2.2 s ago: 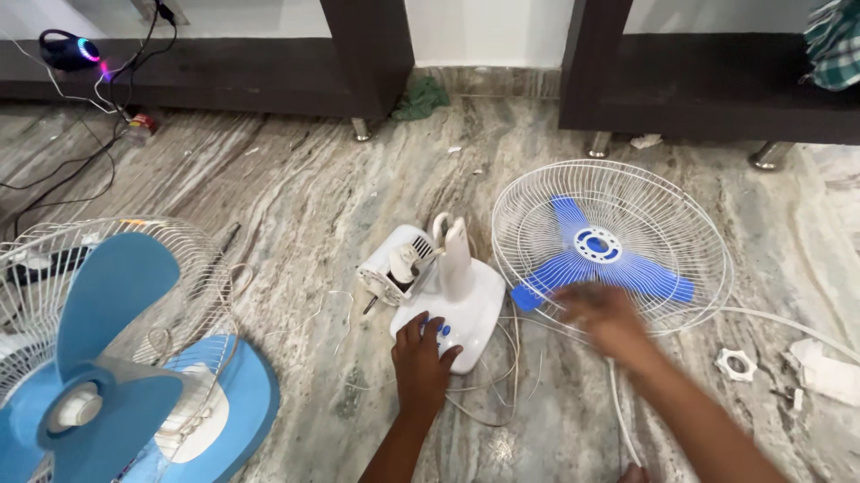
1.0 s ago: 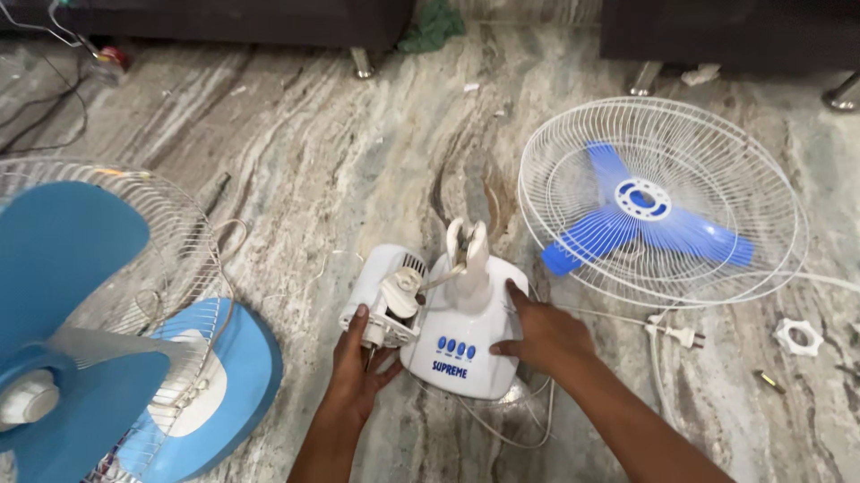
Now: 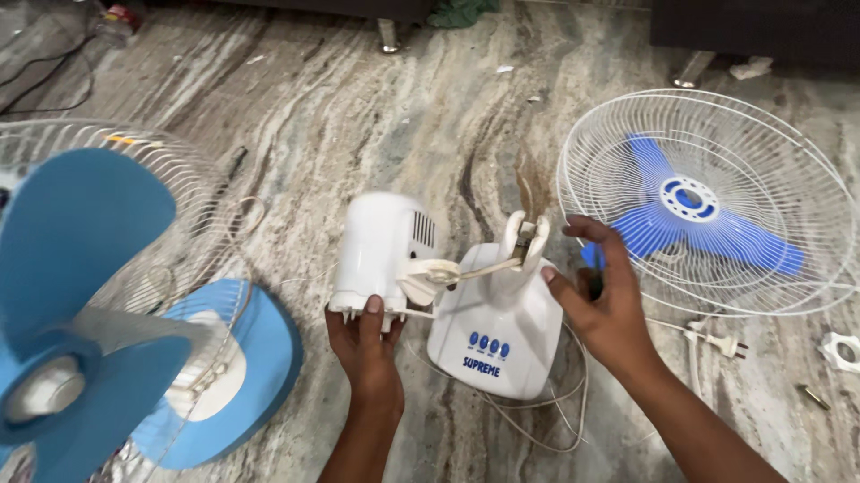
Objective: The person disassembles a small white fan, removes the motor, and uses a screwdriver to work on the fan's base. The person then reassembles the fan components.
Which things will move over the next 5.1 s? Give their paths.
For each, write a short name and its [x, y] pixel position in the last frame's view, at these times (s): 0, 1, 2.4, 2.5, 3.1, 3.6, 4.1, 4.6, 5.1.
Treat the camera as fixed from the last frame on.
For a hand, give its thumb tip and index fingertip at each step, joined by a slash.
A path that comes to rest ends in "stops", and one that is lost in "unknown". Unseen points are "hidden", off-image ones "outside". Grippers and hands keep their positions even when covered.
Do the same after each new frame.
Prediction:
white fan base with black underside: [499, 318] [517, 318] [550, 325] [549, 326] [555, 330] [538, 325] [535, 319] [525, 311] [567, 378]
white fan motor: [384, 258] [484, 140] [599, 159] [592, 163] [595, 149] [590, 160] [582, 132] [453, 198] [355, 203]
green screwdriver: [591, 279] [563, 259] [582, 210] [582, 211] [575, 217] hidden hidden hidden hidden
left hand: [378, 296]/[350, 283] [517, 251]/[383, 153] [578, 280]/[502, 130] [578, 273]/[503, 123] [584, 249]/[512, 103] [582, 260]/[497, 126] [569, 230]/[491, 103] [470, 317]/[288, 220] [380, 263]/[273, 239]
right hand: [550, 276]/[572, 241] [517, 279]/[535, 228] [547, 225]/[546, 206] [545, 225]/[544, 208] [526, 266]/[530, 202] [527, 267]/[532, 214] [521, 259]/[533, 198] [510, 264]/[521, 206] [518, 258]/[550, 241]

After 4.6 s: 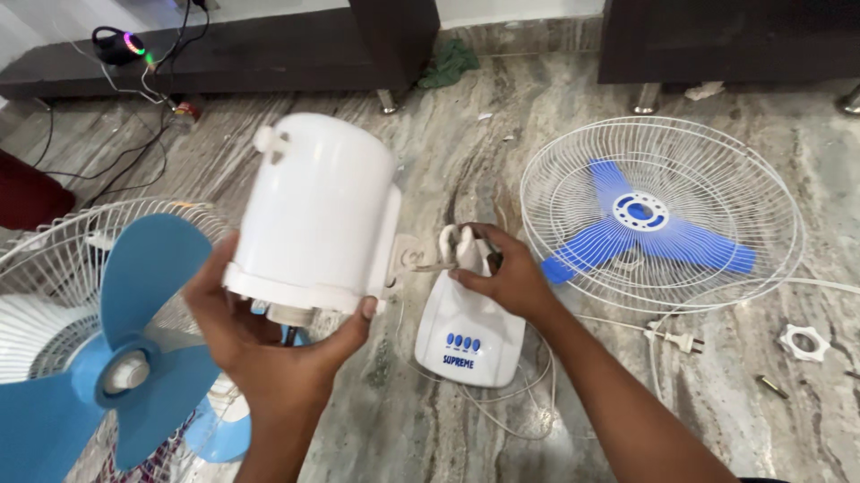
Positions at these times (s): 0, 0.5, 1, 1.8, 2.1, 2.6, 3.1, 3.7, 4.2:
white fan base with black underside: [470, 317] [507, 373] [497, 357] [455, 317] [457, 314] [445, 270] [449, 269] stops
white fan motor: [316, 219] [306, 233] [371, 265] [347, 248] stops
green screwdriver: hidden hidden [508, 251] hidden hidden [416, 277] [430, 292] [428, 296] [409, 293]
left hand: [364, 301]/[231, 239] [333, 277]/[257, 264] [379, 262]/[343, 282] [415, 325]/[408, 298] [405, 301]/[392, 277] [407, 293]/[389, 288] [415, 296]/[392, 293] [423, 298]/[398, 294] [424, 300]/[398, 295]
right hand: [452, 278]/[462, 231] [458, 272]/[491, 257] [481, 275]/[499, 246] [470, 293]/[486, 271] [478, 256]/[489, 209] [421, 299]/[414, 269] [413, 300]/[418, 288] [414, 303]/[420, 289] [406, 304]/[415, 293]

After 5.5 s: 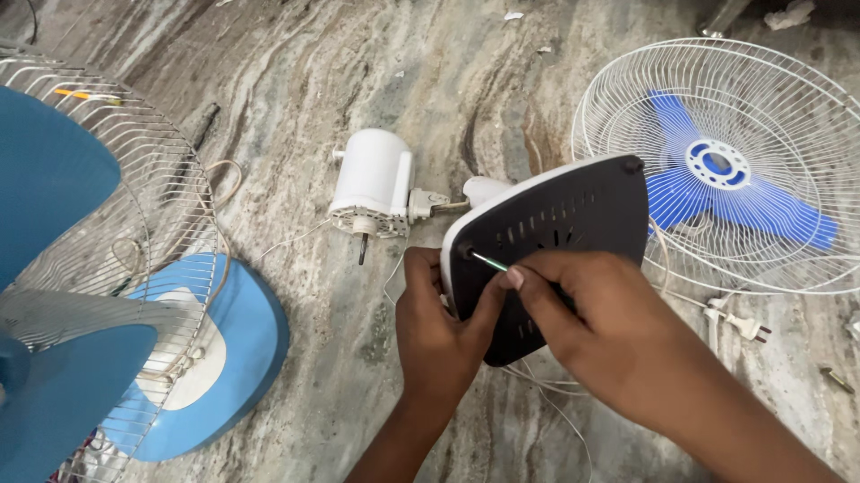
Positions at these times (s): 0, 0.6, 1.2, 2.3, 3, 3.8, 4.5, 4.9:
white fan base with black underside: [544, 241] [542, 235] [541, 238] [543, 240] [538, 241] [527, 236] stops
green screwdriver: [500, 267] [484, 259] [499, 264] [494, 262] [496, 265] [489, 264] [472, 267] [496, 274]
left hand: [509, 274]/[457, 264] [499, 271]/[452, 257] [505, 272]/[455, 260] [504, 274]/[454, 258] [502, 273]/[452, 258] [490, 268]/[440, 257] stops
right hand: [513, 284]/[522, 299] [528, 304]/[512, 252] [522, 285]/[515, 271] [515, 294]/[512, 269] [522, 289]/[518, 286] [490, 277]/[494, 262] [488, 294]/[484, 270] [493, 291]/[493, 267]

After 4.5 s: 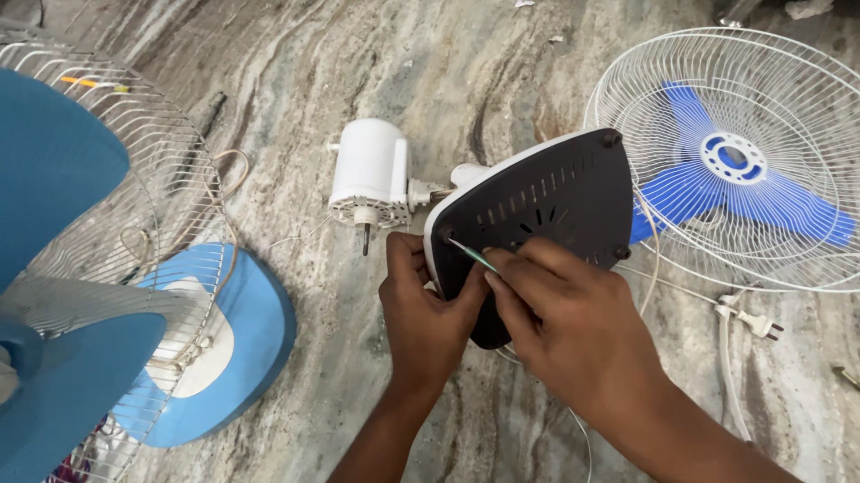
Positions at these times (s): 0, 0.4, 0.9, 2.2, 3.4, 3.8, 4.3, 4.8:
white fan base with black underside: [529, 224] [531, 225] [533, 227] [536, 236] [462, 239] [464, 246] [477, 250] [481, 251]
green screwdriver: [480, 259] [504, 266] [510, 269] [499, 259] [610, 188] [616, 195] [621, 200] [623, 203]
left hand: [487, 261]/[441, 249] [494, 259]/[442, 251] [500, 259]/[448, 250] [499, 267]/[454, 249] [364, 218]/[370, 222] [361, 226]/[381, 221] [378, 230]/[400, 228] [383, 233]/[404, 230]
right hand: [495, 286]/[492, 262] [501, 284]/[500, 259] [500, 279]/[499, 258] [524, 293]/[520, 271] [598, 197]/[594, 179] [600, 197]/[601, 179] [605, 200]/[606, 188] [605, 198]/[609, 192]

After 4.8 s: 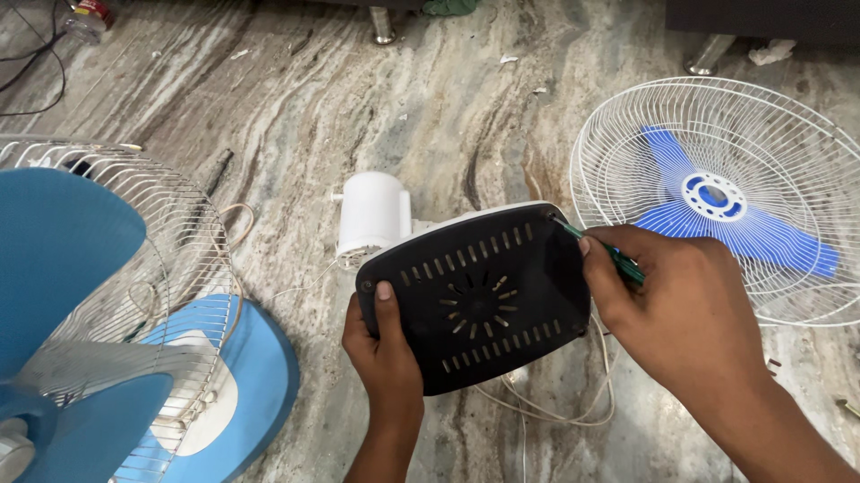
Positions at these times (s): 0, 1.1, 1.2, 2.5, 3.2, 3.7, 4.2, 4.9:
white fan base with black underside: [474, 298] [479, 299] [479, 299] [483, 295] [491, 293] [489, 291] [499, 276] [495, 311]
green screwdriver: [602, 251] [601, 252] [601, 252] [578, 225] [595, 235] [631, 213] [581, 222] [553, 236]
left hand: [381, 284]/[401, 279] [389, 291]/[405, 287] [389, 291]/[406, 288] [399, 289]/[407, 284] [413, 285]/[415, 286] [403, 290]/[406, 283] [454, 303]/[430, 270] [478, 297]/[458, 294]
right hand: [585, 247]/[588, 241] [587, 247]/[590, 241] [588, 248]/[590, 244] [596, 249]/[592, 234] [609, 235]/[589, 269] [635, 232]/[607, 256] [585, 236]/[570, 251] [553, 254]/[557, 252]

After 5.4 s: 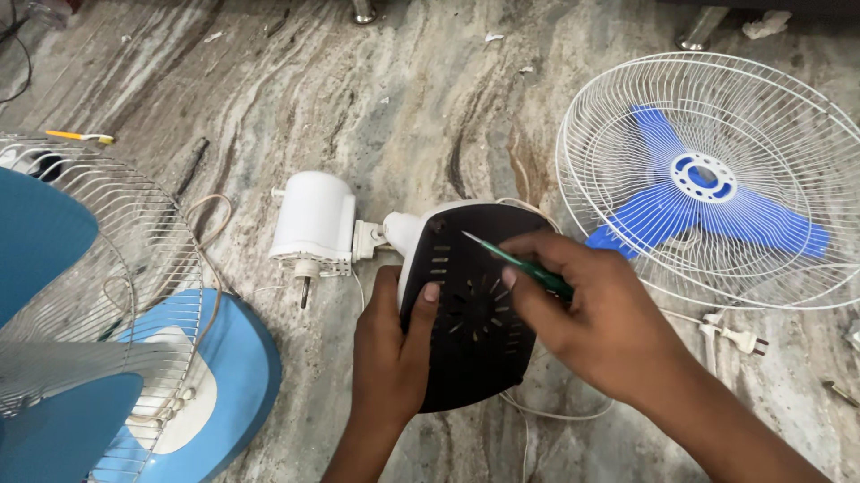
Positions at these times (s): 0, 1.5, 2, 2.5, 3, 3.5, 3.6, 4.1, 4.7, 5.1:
green screwdriver: [520, 264] [497, 264] [497, 270] [490, 256] [494, 264] [491, 266] [484, 262] [511, 270] [502, 268] [524, 280]
left hand: [433, 282]/[425, 284] [454, 292]/[447, 292] [457, 301]/[443, 291] [458, 297]/[442, 287] [454, 297]/[440, 290] [456, 297]/[442, 294] [455, 297]/[442, 295] [449, 295]/[434, 295] [440, 293]/[431, 295] [445, 299]/[442, 297]
right hand: [509, 275]/[497, 257] [515, 264]/[484, 285] [508, 286]/[486, 295] [527, 295]/[511, 252] [507, 271]/[485, 286] [508, 302]/[496, 266] [520, 314]/[504, 260] [511, 285]/[508, 264] [508, 286]/[497, 255] [514, 289]/[501, 254]

